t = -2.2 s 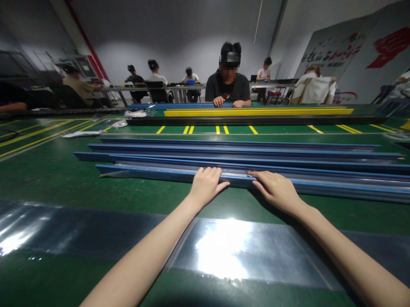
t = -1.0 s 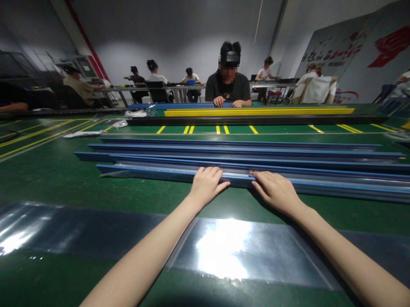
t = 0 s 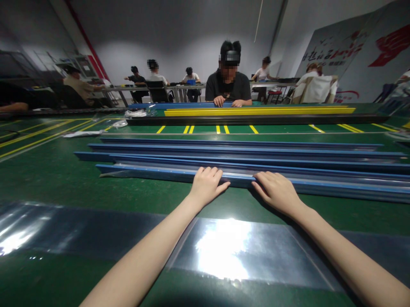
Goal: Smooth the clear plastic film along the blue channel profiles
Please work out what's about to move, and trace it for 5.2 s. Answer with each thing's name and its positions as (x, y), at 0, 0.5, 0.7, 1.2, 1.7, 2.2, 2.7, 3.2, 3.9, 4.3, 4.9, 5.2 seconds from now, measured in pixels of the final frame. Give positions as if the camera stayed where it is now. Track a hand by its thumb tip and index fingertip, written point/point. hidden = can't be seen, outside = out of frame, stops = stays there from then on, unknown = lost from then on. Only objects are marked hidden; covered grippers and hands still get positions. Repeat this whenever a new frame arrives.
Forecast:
blue channel profile with clear film: (261, 177) (262, 177) (262, 177) (262, 178) (264, 176) (263, 177) (262, 176) (267, 178) (271, 179) stops
left hand: (229, 183)/(220, 178) (229, 183)/(220, 179) (228, 183)/(219, 179) (229, 183)/(220, 178) (221, 177)/(223, 174) (219, 177)/(223, 173) (219, 177)/(225, 175) (229, 180)/(222, 177) stops
right hand: (253, 183)/(254, 182) (253, 184)/(254, 182) (253, 184)/(254, 182) (253, 184)/(254, 181) (245, 181)/(247, 181) (229, 180)/(233, 180) (230, 179)/(236, 183) (248, 180)/(252, 184) (245, 182)/(243, 179) (239, 183)/(240, 179) stops

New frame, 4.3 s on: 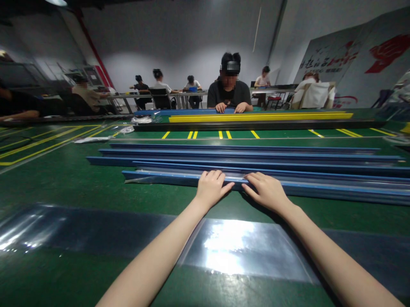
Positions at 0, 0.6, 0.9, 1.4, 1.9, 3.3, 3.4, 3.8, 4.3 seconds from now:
right hand: (243, 185)/(244, 182) (244, 185)/(245, 184) (245, 185)/(245, 184) (245, 185)/(246, 185) (245, 185)/(247, 186) (255, 183)/(260, 187) (260, 183)/(264, 188) (254, 186)/(254, 184) (249, 186)/(249, 184)

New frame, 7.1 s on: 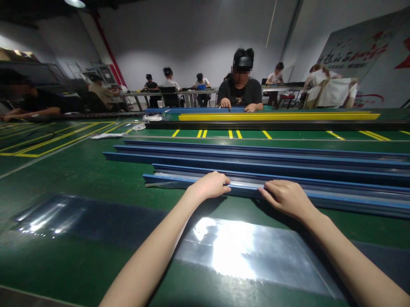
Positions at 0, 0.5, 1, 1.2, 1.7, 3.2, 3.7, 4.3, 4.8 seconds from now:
blue channel profile with clear film: (285, 190) (282, 190) (282, 191) (282, 191) (280, 192) (277, 190) (274, 190) (274, 190) (278, 190)
left hand: (230, 189)/(227, 193) (232, 190)/(230, 190) (224, 190)/(222, 189) (220, 189)/(219, 187) (218, 188)/(216, 183) (214, 187)/(212, 180) (213, 187)/(211, 180) (208, 191)/(207, 181) (210, 189)/(204, 183)
right hand: (260, 189)/(268, 196) (258, 191)/(264, 196) (253, 194)/(252, 191) stops

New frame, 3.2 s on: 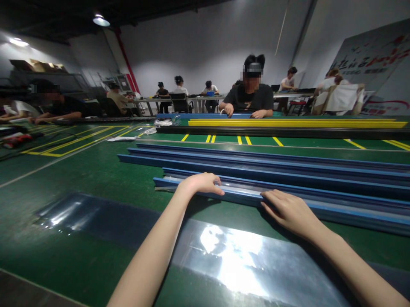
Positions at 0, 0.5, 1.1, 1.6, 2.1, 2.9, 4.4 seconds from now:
blue channel profile with clear film: (291, 201) (289, 201) (288, 200) (292, 201) (284, 199) (278, 198) (272, 200)
left hand: (224, 194)/(221, 186) (223, 194)/(220, 187) (217, 197)/(216, 187) (219, 196)/(213, 189) (205, 192)/(196, 189) (207, 192)/(197, 188) (199, 186)/(193, 190)
right hand: (264, 204)/(262, 202) (264, 204)/(262, 203) (264, 203)/(261, 201) (263, 203)/(263, 201) (264, 204)/(262, 201) (233, 195)/(235, 197) (219, 199)/(219, 194)

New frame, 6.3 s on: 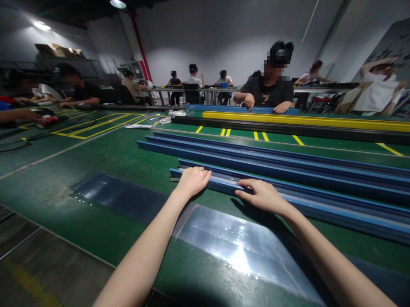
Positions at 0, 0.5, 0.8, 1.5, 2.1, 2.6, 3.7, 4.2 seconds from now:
blue channel profile with clear film: (295, 200) (314, 206) (335, 209) (346, 213) (316, 203) (300, 197) (268, 190) (256, 185)
left hand: (210, 173)/(205, 178) (223, 177)/(216, 183) (257, 194)/(245, 192) (296, 209)/(284, 202) (231, 186)/(226, 185) (248, 192)/(246, 185) (253, 190)/(249, 185) (233, 182)/(230, 180)
right hand: (236, 191)/(234, 187) (249, 194)/(249, 195) (278, 201)/(279, 205) (318, 210)/(328, 217) (286, 199)/(292, 201) (284, 196)/(290, 199) (281, 195)/(288, 196) (300, 192)/(304, 192)

